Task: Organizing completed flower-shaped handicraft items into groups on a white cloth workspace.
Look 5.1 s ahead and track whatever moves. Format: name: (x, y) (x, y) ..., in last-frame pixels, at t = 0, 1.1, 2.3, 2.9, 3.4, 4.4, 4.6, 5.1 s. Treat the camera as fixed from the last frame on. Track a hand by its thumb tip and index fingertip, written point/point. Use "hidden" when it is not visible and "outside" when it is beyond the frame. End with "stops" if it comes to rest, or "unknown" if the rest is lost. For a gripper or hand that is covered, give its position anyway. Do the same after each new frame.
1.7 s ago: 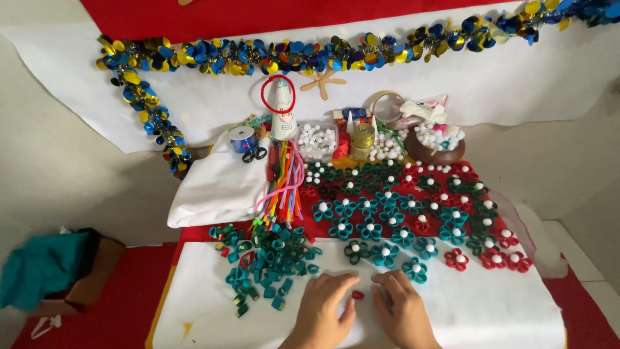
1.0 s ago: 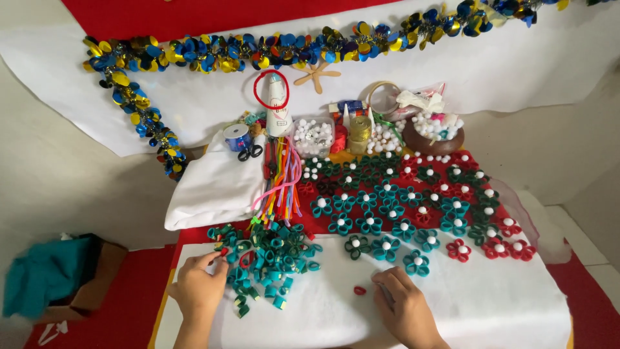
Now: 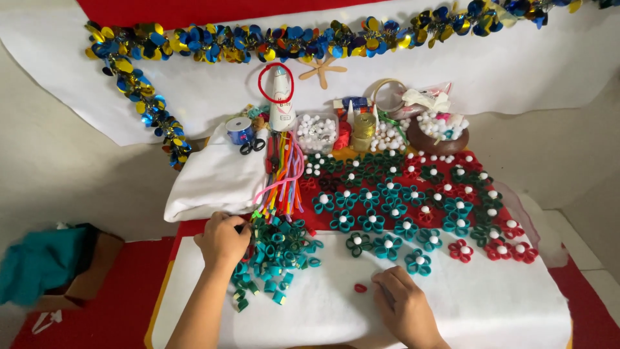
red ribbon loop: hidden (366, 291) (367, 282) (364, 280) (376, 290) stops
dark green ribbon loop: hidden (361, 315) (354, 322) (330, 287) (312, 261) stops
left hand: (246, 227)/(245, 225) (361, 292)/(362, 279) (353, 321)/(354, 315) (342, 295)/(344, 289) (351, 298)/(358, 288) (366, 297)/(367, 292) (360, 295)/(366, 289) (358, 297)/(361, 278)
right hand: (379, 288)/(374, 283) (369, 296)/(360, 287) (372, 289)/(370, 284) (366, 286)/(369, 280) (381, 297)/(375, 291) (378, 296)/(376, 286) (384, 295)/(378, 286) (388, 294)/(377, 280)

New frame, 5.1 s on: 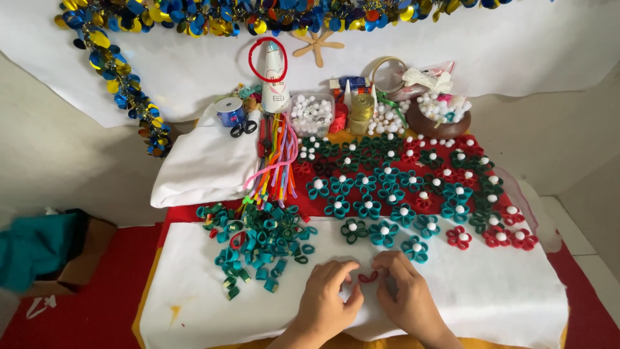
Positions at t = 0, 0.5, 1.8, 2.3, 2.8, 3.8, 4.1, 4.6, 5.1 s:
red ribbon loop: (305, 217) (305, 217) (305, 217) (305, 217) (305, 217) hidden hidden (366, 294) (367, 290)
left hand: (355, 286)/(358, 267) (360, 286)/(361, 265) (362, 284)/(363, 267) (360, 283)/(361, 266) (361, 285)/(359, 268) (312, 226)/(306, 223) (317, 215)/(314, 217) (357, 297)/(361, 302) (360, 290)/(360, 297)

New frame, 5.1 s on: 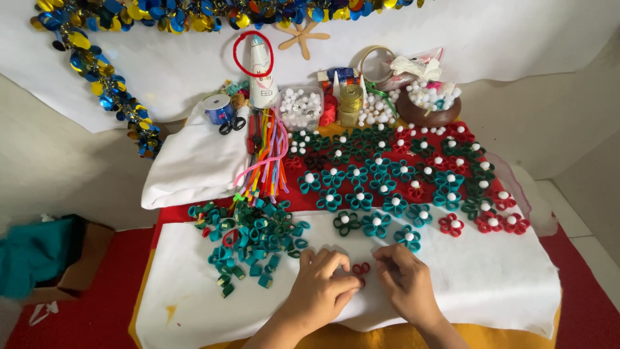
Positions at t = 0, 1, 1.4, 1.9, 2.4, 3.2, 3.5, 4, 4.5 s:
red ribbon loop: (206, 233) (206, 233) (206, 233) (206, 233) (206, 233) (206, 233) (205, 230) (236, 229) (357, 255)
left hand: (353, 281)/(354, 288) (362, 288)/(343, 276) (361, 284)/(344, 285) (361, 284)/(348, 284) (366, 291)/(345, 282) (197, 218)/(197, 214) (205, 235)/(202, 232) (235, 226)/(235, 227) (353, 257)/(349, 257)

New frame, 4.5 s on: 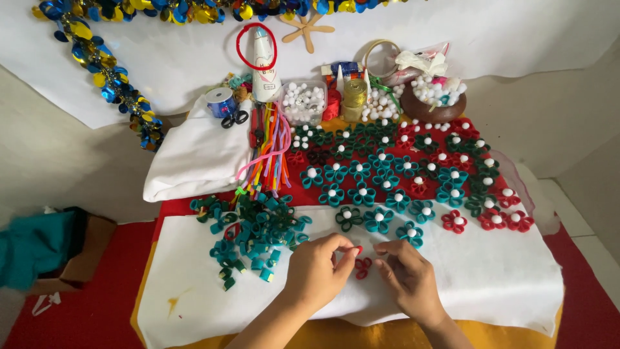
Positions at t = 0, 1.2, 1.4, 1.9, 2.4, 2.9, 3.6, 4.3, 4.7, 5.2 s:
red ribbon loop: (358, 250) (376, 253) (377, 254) (384, 266) (381, 266) (369, 272) stops
red ribbon loop: hidden hidden hidden hidden (326, 269) (338, 257) (339, 254) (370, 298) (388, 294) (375, 288)
left hand: (354, 252)/(350, 252) (205, 210)/(200, 218) (202, 212)/(200, 213) (171, 220)/(172, 220) (326, 273)/(318, 275) (326, 267)/(318, 273) (340, 259)/(339, 253) (368, 297)/(376, 295) (356, 288)/(364, 291) (354, 284)/(351, 283)
right hand: (378, 261)/(376, 251) (382, 259)/(378, 254) (384, 259)/(381, 255) (406, 273)/(404, 267) (385, 275)/(382, 268) (380, 278)/(374, 270) (409, 275)/(405, 270) (373, 308)/(371, 291) (385, 298)/(393, 297) (385, 298)/(377, 287)

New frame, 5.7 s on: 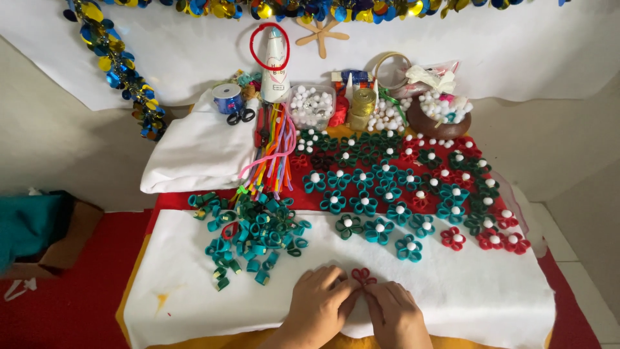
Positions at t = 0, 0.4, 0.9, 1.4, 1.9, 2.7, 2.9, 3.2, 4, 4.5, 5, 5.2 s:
red ribbon loop: (356, 274) (356, 274) (356, 274) (358, 263) stops
red ribbon loop: (365, 272) (365, 272) (365, 272) (365, 260) stops
red ribbon loop: (359, 283) (359, 283) (359, 283) (360, 273) stops
red ribbon loop: (371, 281) (371, 277) (372, 280) (371, 267) (373, 262) (373, 262) (372, 263) (372, 266) (372, 262) stops
red ribbon loop: (370, 293) (369, 290) (367, 286) (369, 272) stops
left hand: (354, 291)/(355, 286) (354, 287)/(353, 285) (352, 289)/(352, 254) (355, 279)/(361, 253) (351, 277)/(346, 272) (354, 275)/(350, 272) (353, 275)/(350, 273) (354, 277)/(348, 275) (351, 280)/(349, 270) (358, 276)/(348, 275) (357, 275)/(352, 267) (355, 273)/(352, 268)
right hand: (369, 295)/(367, 287) (370, 290)/(367, 284) (366, 293)/(371, 263) (373, 277)/(361, 257) (380, 278)/(380, 269) (390, 269)/(385, 261) (387, 269)/(375, 259) (381, 270)/(373, 265) (385, 282)/(385, 262) (379, 279)/(379, 273) (371, 284)/(375, 260) (369, 283)/(364, 257)

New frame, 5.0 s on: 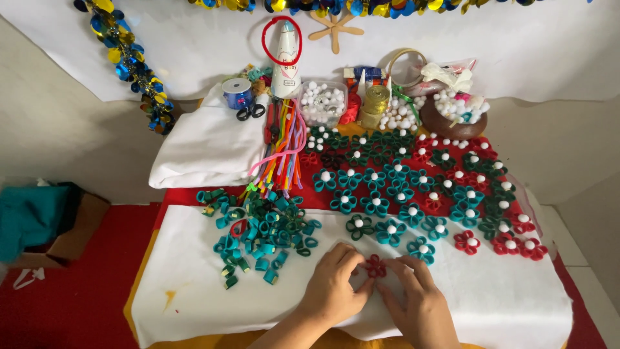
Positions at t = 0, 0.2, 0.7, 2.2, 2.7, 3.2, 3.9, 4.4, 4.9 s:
left hand: (369, 278)/(363, 269) (366, 275)/(364, 270) (359, 275)/(372, 258) (368, 279)/(366, 275) (375, 282)/(372, 255) (373, 277)/(373, 259) (367, 279)/(370, 265) (371, 279)/(374, 264) (361, 266)/(340, 288)
right hand: (381, 286)/(386, 262) (379, 285)/(375, 259) (378, 288)/(390, 256) (381, 285)/(390, 274) (388, 283)/(395, 261) (384, 280)/(388, 258) (386, 288)/(384, 262) (387, 289)/(393, 260) (452, 295)/(448, 305)

